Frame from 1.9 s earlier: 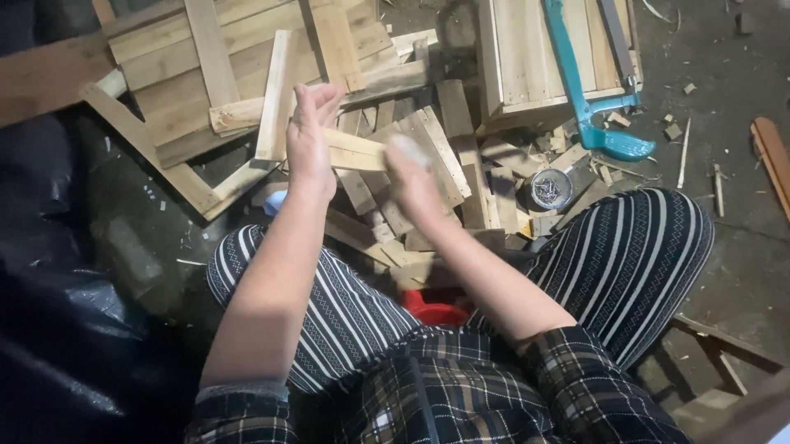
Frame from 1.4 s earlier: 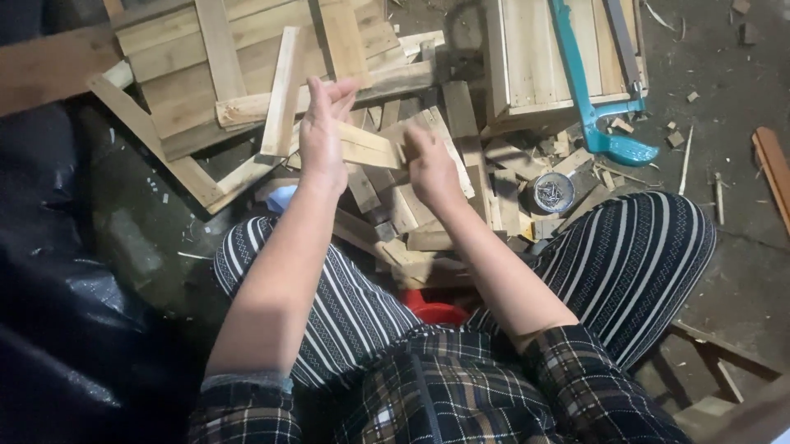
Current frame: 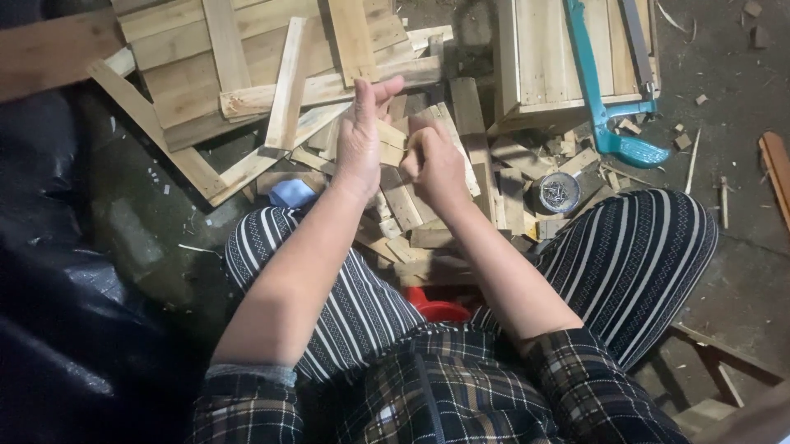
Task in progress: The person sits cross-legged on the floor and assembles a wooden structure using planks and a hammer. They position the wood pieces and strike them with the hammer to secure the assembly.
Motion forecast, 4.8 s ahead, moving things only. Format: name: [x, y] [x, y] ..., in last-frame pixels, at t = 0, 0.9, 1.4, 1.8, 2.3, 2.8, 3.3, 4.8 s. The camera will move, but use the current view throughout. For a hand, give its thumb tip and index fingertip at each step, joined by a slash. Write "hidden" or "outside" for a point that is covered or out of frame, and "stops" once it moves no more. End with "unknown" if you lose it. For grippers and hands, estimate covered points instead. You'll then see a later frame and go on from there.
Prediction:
short pale wooden slat: [388, 142] [389, 148] [388, 145] [377, 153] [397, 151] [383, 164] [389, 149] [376, 154]
gray sandpaper piece: [415, 143] [403, 124] [422, 126] [394, 112] [378, 120] [412, 123] [411, 117] [431, 129]
left hand: [355, 87]/[402, 86] [367, 91]/[402, 90] [356, 86]/[400, 87] [344, 84]/[384, 87] [361, 86]/[364, 85] [360, 172]/[360, 165] [372, 161]/[368, 153] [360, 169]/[374, 138]
right hand: [410, 155]/[415, 147] [399, 152]/[398, 149] [419, 149]/[420, 141] [388, 171]/[376, 133] [384, 162]/[361, 144] [414, 162]/[401, 128] [417, 170]/[400, 122] [434, 158]/[414, 127]

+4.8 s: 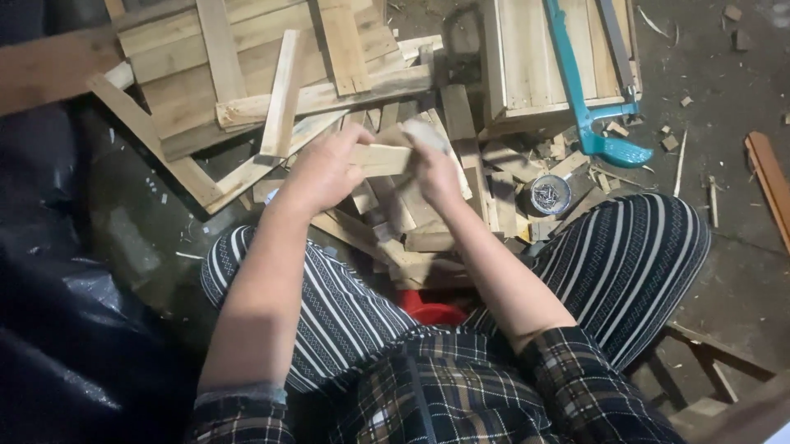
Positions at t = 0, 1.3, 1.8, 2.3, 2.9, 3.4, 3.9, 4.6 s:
short pale wooden slat: [368, 159] [237, 85] [258, 78] [256, 106] hidden hidden hidden hidden
gray sandpaper piece: [422, 133] [385, 135] [472, 88] [531, 63] [531, 63] hidden hidden hidden
claw hammer: hidden hidden hidden hidden [526, 181] [436, 211] [478, 214] [474, 220]
left hand: [352, 174]/[365, 144] [213, 73]/[176, 58] [281, 101]/[257, 68] [285, 99]/[248, 60] [302, 99]/[285, 85] [363, 181]/[363, 186] [394, 210]/[396, 218] [393, 213]/[394, 219]
right hand: [427, 162]/[406, 132] [401, 166]/[376, 143] [476, 113]/[458, 106] [484, 205]/[489, 199] [493, 182]/[505, 160] [443, 167]/[444, 172] [468, 186]/[471, 192] [476, 180]/[472, 186]

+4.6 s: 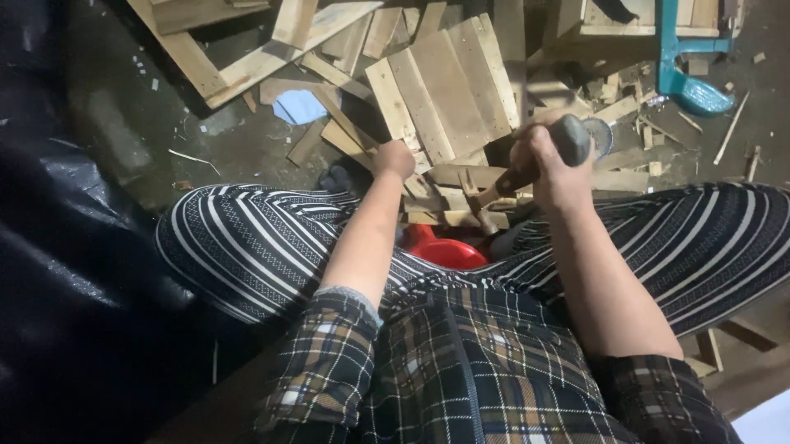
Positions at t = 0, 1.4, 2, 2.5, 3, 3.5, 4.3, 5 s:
claw hammer: [518, 176] [466, 157] [468, 207] [467, 198] [348, 148] [470, 196] [536, 156] [573, 168]
small slatted wooden panel: [444, 92] [442, 83] [447, 81] [452, 83] [453, 72] [448, 81] [442, 98] [442, 98]
left hand: [403, 152]/[403, 159] [426, 97]/[396, 61] [440, 110]/[401, 69] [442, 112]/[403, 70] [343, 125]/[360, 69] [442, 119]/[403, 64] [430, 169]/[419, 165] [468, 184]/[455, 190]
right hand: [534, 129]/[523, 135] [459, 136]/[459, 131] [470, 254]/[479, 244] [459, 241]/[471, 231] [320, 178]/[331, 164] [461, 229]/[468, 224] [539, 189]/[508, 163] [557, 206]/[544, 182]

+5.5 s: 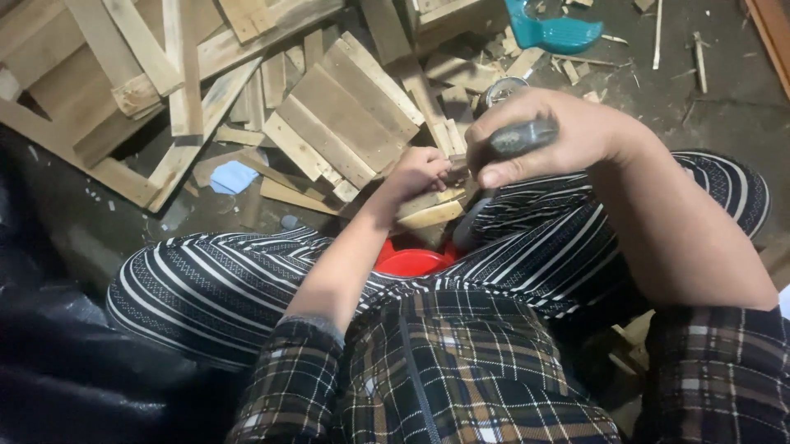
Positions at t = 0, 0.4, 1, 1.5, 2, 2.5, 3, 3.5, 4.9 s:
claw hammer: [491, 149] [526, 134] [637, 72] [509, 90] [317, 139] [285, 122] [287, 74] [358, 115] [389, 84]
small slatted wooden panel: [343, 113] [343, 113] [343, 113] [343, 113] [334, 120] [327, 110] [348, 120] [346, 117] [336, 100]
left hand: [447, 163]/[449, 168] [474, 163]/[468, 172] [508, 123]/[503, 119] [263, 131]/[268, 133] [293, 132]/[306, 146] [283, 131]/[297, 143] [283, 122]/[283, 135] [285, 126]/[285, 127] [328, 163]/[304, 170]
right hand: [486, 185]/[464, 177] [511, 171]/[503, 158] [588, 82]/[591, 68] [493, 82]/[491, 67] [267, 75]/[280, 81] [203, 46]/[222, 57] [229, 21]/[242, 28] [289, 53]/[306, 65] outside/[373, 8]

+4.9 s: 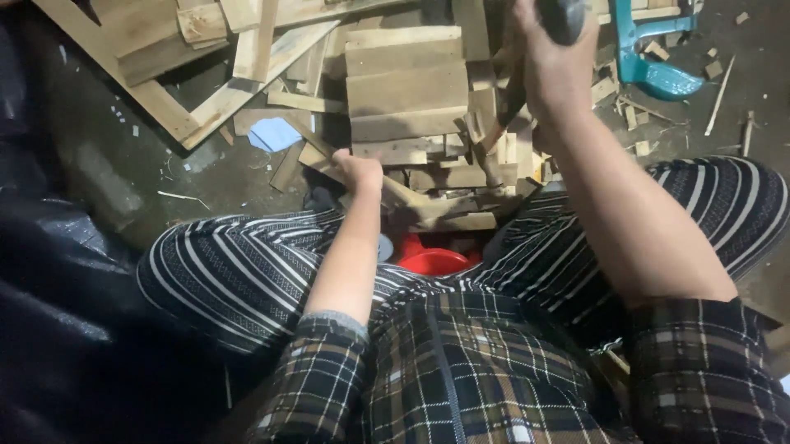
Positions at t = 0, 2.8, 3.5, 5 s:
claw hammer: [512, 101] [429, 73] [449, 127] [361, 96]
left hand: [376, 153]/[349, 154] [394, 155]/[352, 144] [417, 139]/[406, 101] [368, 149]/[348, 129]
right hand: [518, 7]/[524, 21] outside [431, 84]/[442, 79] [286, 49]/[291, 38]

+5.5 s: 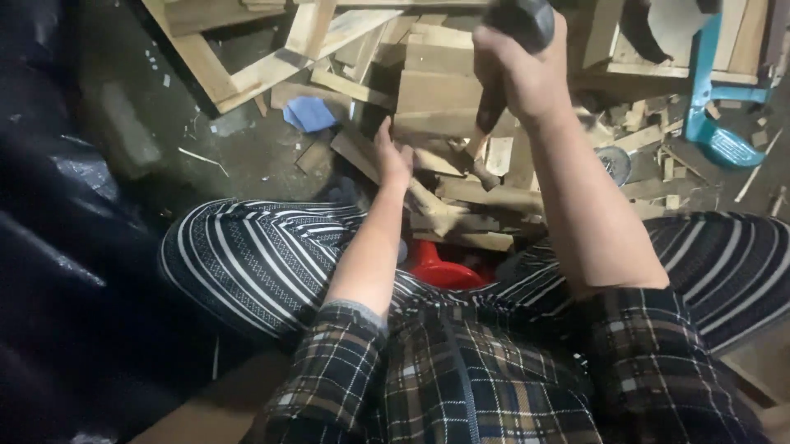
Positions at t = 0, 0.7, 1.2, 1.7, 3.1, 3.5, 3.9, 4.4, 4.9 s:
claw hammer: [491, 109] [528, 137] [553, 146] [537, 203] [554, 190] [553, 190] [556, 199] [535, 183] [517, 179]
tan wooden slat with nails: [442, 123] [457, 96] [458, 108] [460, 115] [474, 136] [472, 137] [470, 133] [463, 117] [452, 114]
left hand: [405, 151]/[390, 120] [412, 110]/[413, 122] [399, 110]/[392, 108] [408, 125]/[398, 120] [418, 133]/[408, 128] [418, 134]/[408, 130] [423, 129]/[409, 124] [420, 130]/[403, 126] [412, 113]/[400, 106]
right hand: [488, 38]/[489, 34] [538, 98]/[554, 85] [553, 116]/[550, 118] [509, 219]/[514, 188] [540, 200]/[543, 193] [544, 192]/[545, 180] [549, 192]/[543, 191] [536, 169]/[553, 147] [514, 167]/[530, 139]

